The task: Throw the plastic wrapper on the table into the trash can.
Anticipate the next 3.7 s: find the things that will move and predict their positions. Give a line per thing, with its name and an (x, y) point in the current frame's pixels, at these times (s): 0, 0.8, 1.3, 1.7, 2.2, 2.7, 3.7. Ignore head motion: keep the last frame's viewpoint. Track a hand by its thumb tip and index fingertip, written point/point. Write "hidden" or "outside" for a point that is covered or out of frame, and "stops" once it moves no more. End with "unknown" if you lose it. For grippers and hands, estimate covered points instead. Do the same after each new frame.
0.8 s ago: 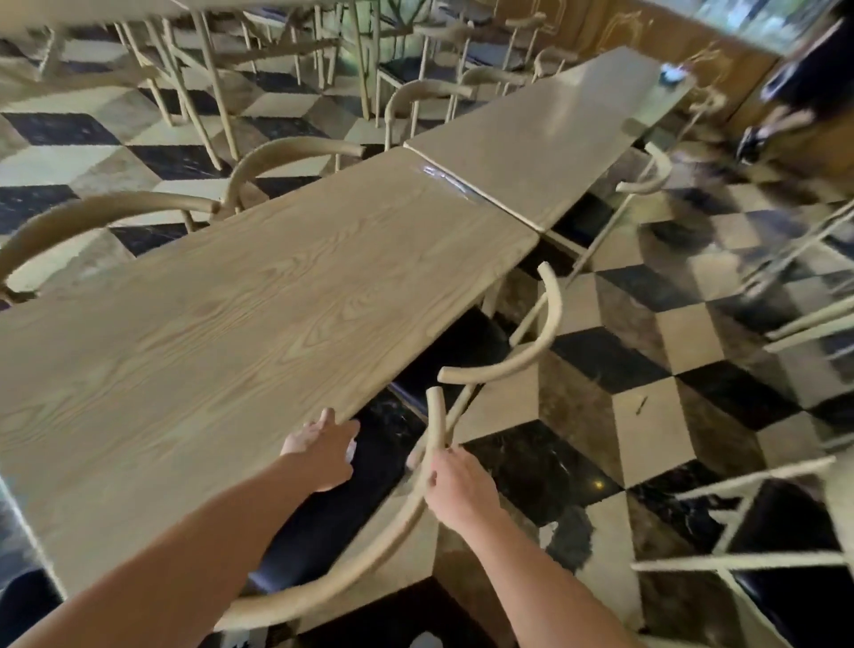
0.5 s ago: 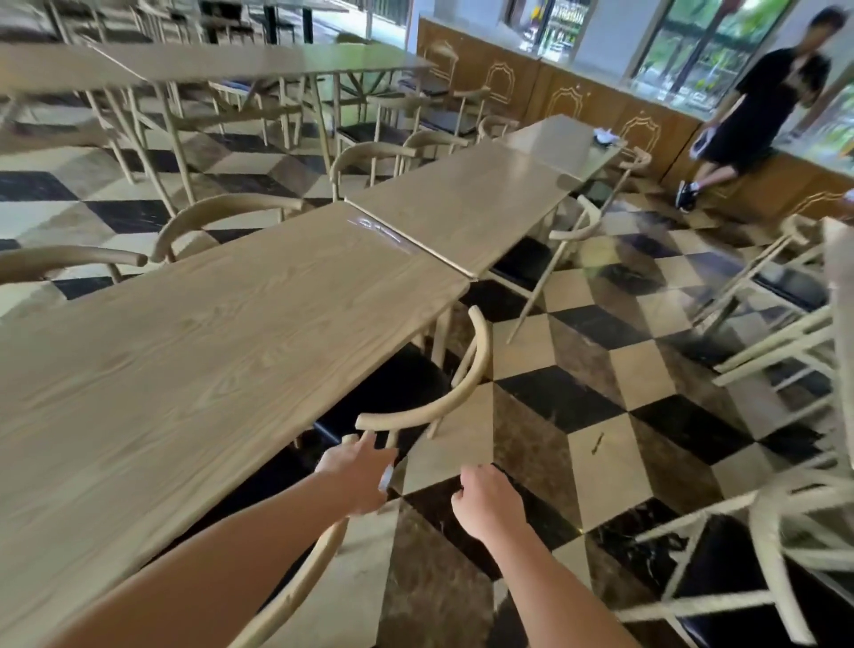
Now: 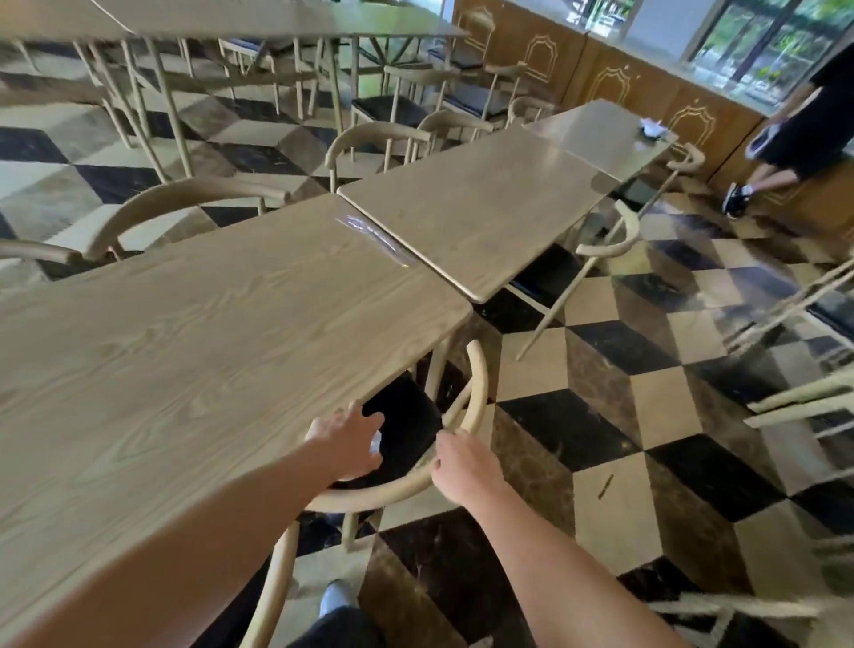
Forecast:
clear plastic wrapper: (375, 239) (376, 218) (360, 234) (287, 345) outside outside outside
small crumpled white scrap: (375, 442) (359, 317) (351, 339) (306, 394) outside outside outside
wooden chair with black seat: (404, 441) (401, 460) (401, 460) (401, 460) hidden hidden hidden
left hand: (379, 450)/(377, 428) (365, 313)/(347, 308) (357, 334)/(338, 332) (308, 391)/(288, 388) outside outside outside
right hand: (430, 456)/(435, 447) (398, 260)/(400, 250) (380, 263)/(380, 258) (346, 355)/(333, 350) outside outside outside

